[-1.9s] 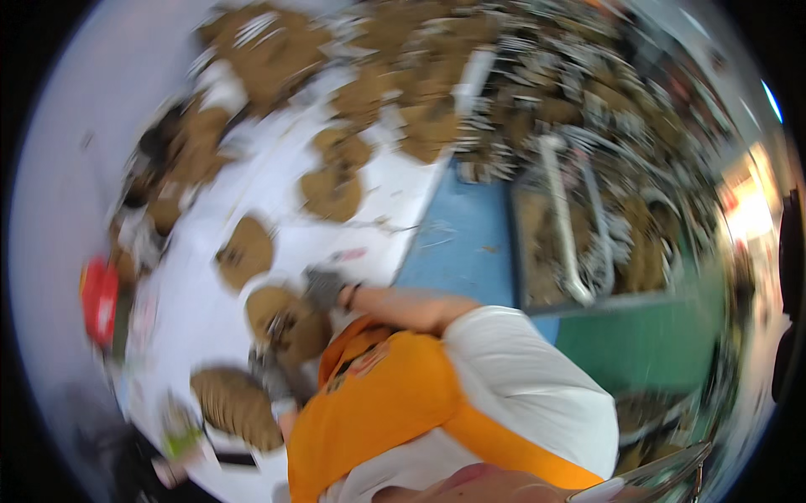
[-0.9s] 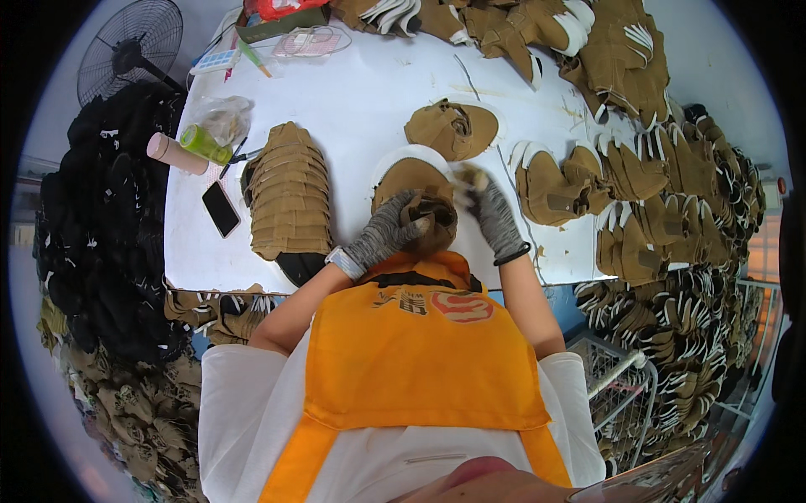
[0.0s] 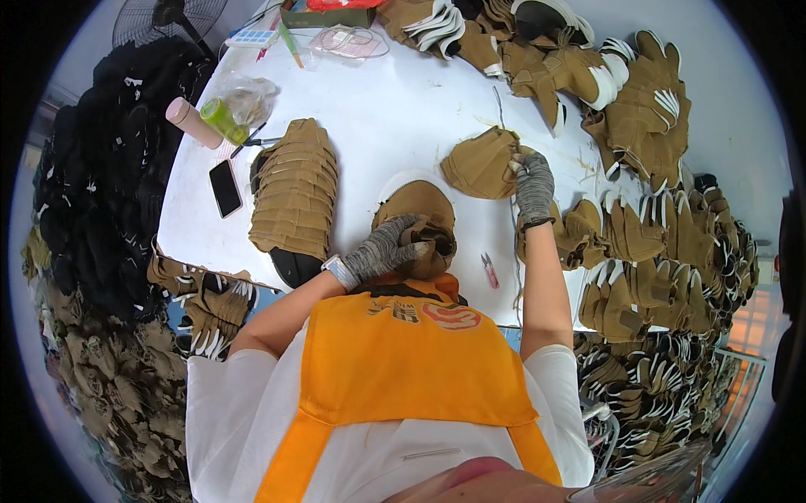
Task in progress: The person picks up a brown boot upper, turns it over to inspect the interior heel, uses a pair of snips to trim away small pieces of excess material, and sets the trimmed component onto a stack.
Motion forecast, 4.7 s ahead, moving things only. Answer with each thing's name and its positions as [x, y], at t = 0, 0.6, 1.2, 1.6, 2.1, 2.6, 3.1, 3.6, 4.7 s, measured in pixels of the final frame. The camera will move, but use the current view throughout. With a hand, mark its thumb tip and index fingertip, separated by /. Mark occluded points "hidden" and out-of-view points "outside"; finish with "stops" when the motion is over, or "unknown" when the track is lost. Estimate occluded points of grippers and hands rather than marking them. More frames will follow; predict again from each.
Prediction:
brown boot upper: [482, 163] [528, 124] [445, 137] [397, 110] [432, 149] [467, 167] [444, 187] [437, 175] [442, 222]
left hand: [425, 249]/[419, 217] [437, 171]/[441, 159] [417, 167]/[441, 141] [396, 218]/[406, 171] [370, 174]/[431, 168] [416, 237]/[416, 237] [434, 238]/[433, 207] [446, 253]/[447, 238] [497, 265]/[510, 217]
right hand: [517, 162]/[517, 153] [564, 149]/[566, 141] [562, 180]/[558, 164] [534, 220]/[519, 201] [496, 232]/[510, 217] [510, 204]/[520, 189] [472, 228]/[472, 207] [464, 224]/[469, 218] [513, 252]/[514, 222]

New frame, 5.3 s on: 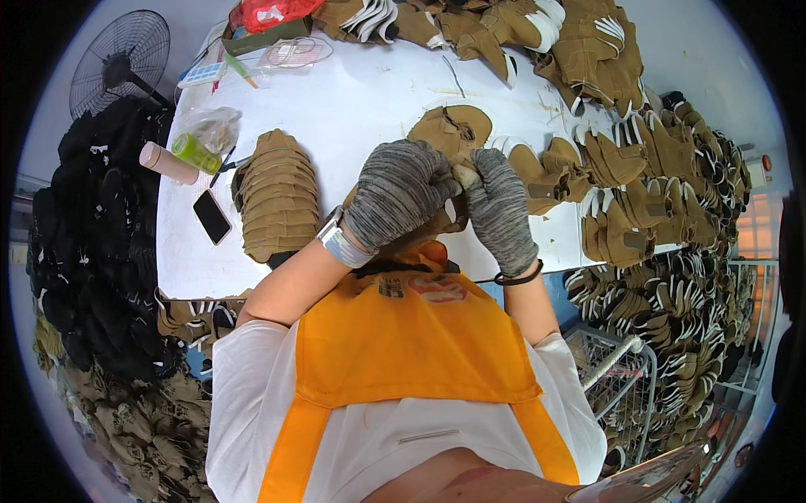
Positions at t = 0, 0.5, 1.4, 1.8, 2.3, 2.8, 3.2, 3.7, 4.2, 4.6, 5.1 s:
left hand: [450, 190]/[441, 182] [447, 194]/[436, 185] [454, 199]/[441, 188] [451, 204]/[448, 196] [453, 205]/[444, 193] [458, 201]/[441, 192] [458, 202]/[442, 191] [455, 208]/[439, 197] [457, 204]/[442, 196] [452, 202]/[442, 191] [457, 205]/[443, 198]
right hand: [463, 170]/[458, 163] [483, 148]/[463, 157] [470, 182]/[464, 173] [461, 170]/[465, 177] [466, 180]/[466, 179] [476, 167]/[463, 171] [461, 173]/[456, 165] [478, 169]/[467, 163] [456, 174]/[451, 165] [478, 179]/[471, 173] [471, 163]/[464, 173]

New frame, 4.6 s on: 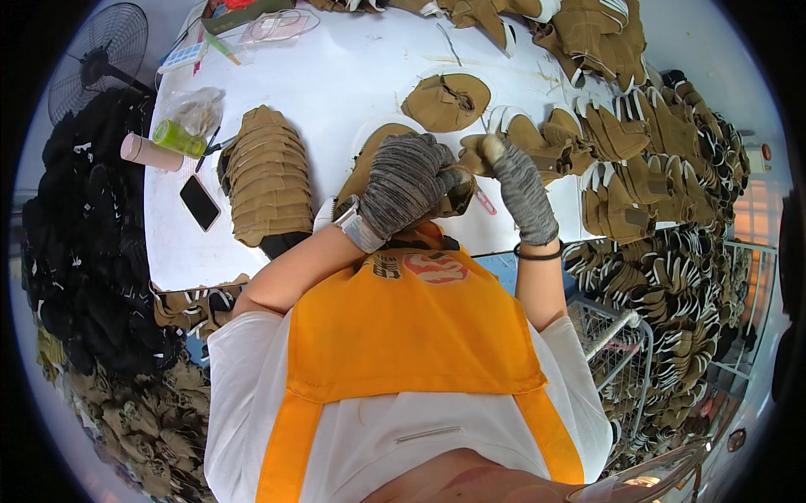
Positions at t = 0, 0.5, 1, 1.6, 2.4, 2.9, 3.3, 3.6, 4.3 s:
brown boot upper: [431, 201] [430, 204] [429, 201] [431, 200] [425, 69] [429, 93] [408, 164] [407, 166] [427, 78]
left hand: [454, 177]/[443, 166] [460, 181]/[444, 173] [455, 178]/[442, 167] [456, 178]/[442, 168] [430, 169]/[434, 153] [425, 172]/[420, 157] [389, 97]/[387, 103] [385, 89]/[392, 101] [328, 128]/[391, 129]
right hand: [482, 154]/[474, 146] [474, 137]/[465, 146] [493, 168]/[483, 157] [491, 135]/[488, 147] [468, 144]/[449, 132] [464, 152]/[445, 139] [448, 172]/[436, 166] [458, 175]/[440, 166] [462, 192]/[457, 154]

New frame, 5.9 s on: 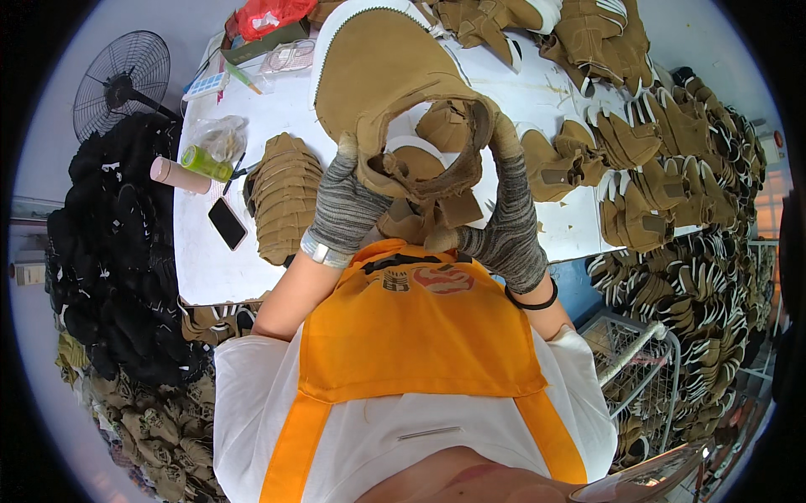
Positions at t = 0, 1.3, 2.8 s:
brown boot upper: [397, 101] [390, 102] [416, 132]
left hand: [334, 143]/[381, 125] [348, 143]/[351, 105] [402, 178]/[395, 143]
right hand: [432, 237]/[492, 118] [542, 163]/[530, 128] [496, 157]/[458, 144]

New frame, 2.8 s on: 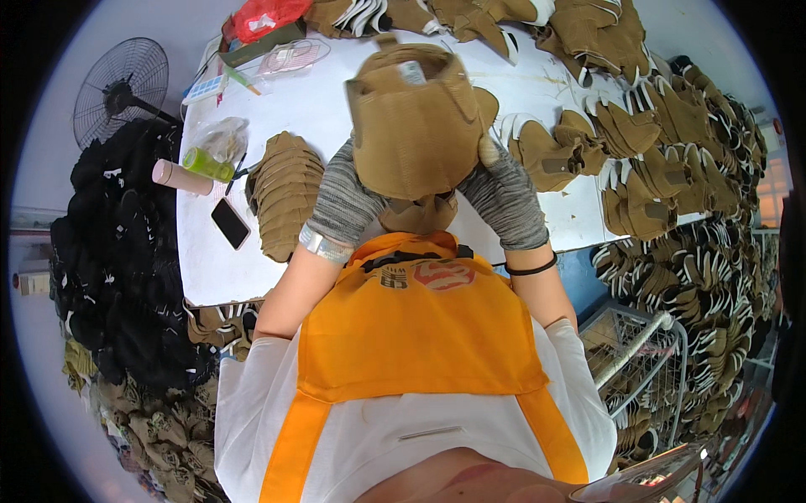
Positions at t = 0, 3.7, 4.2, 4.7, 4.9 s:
brown boot upper: [413, 123] hidden hidden hidden [408, 144]
pink thread snips: hidden [511, 151] [518, 152] [540, 150] [536, 131]
right hand: [493, 143]/[456, 134] [485, 166]/[495, 127] [494, 166]/[503, 132] [517, 162]/[519, 130] [531, 153]/[530, 135]

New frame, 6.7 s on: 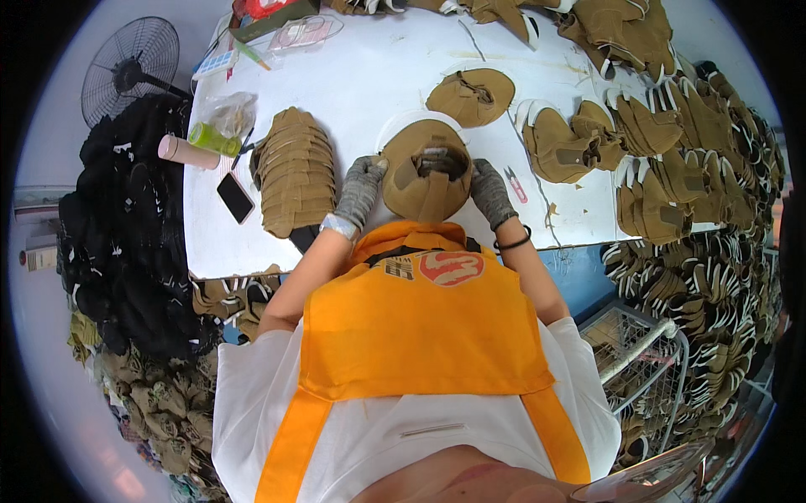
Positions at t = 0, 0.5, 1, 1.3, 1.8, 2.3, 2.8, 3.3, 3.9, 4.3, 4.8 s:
brown boot upper: [426, 170] [420, 151] [415, 147] [421, 161] [428, 163] [425, 162] [423, 160] [424, 164] [435, 185] stops
brown boot upper: [471, 97] [471, 97] [471, 97] [471, 97] [471, 97] [469, 92] [461, 66] [500, 5] [426, 50] [429, 41] [476, 86]
left hand: [387, 159]/[383, 158] [439, 167]/[440, 147] [435, 181]/[435, 156] [416, 142]/[429, 132] [409, 151]/[424, 143] [409, 149]/[421, 145] [418, 153]/[421, 145] [414, 151]/[417, 144] [358, 65]/[414, 49] [357, 88]/[405, 55] [401, 88]/[432, 94]
right hand: [466, 168]/[470, 163] [439, 152]/[437, 134] [432, 162]/[428, 153] [432, 130]/[423, 129] [475, 147]/[466, 146] [484, 118]/[491, 98] [489, 64]/[489, 55] [549, 23]/[546, 24] [573, 94]/[563, 84] [535, 127]/[495, 117] [519, 134]/[503, 116]

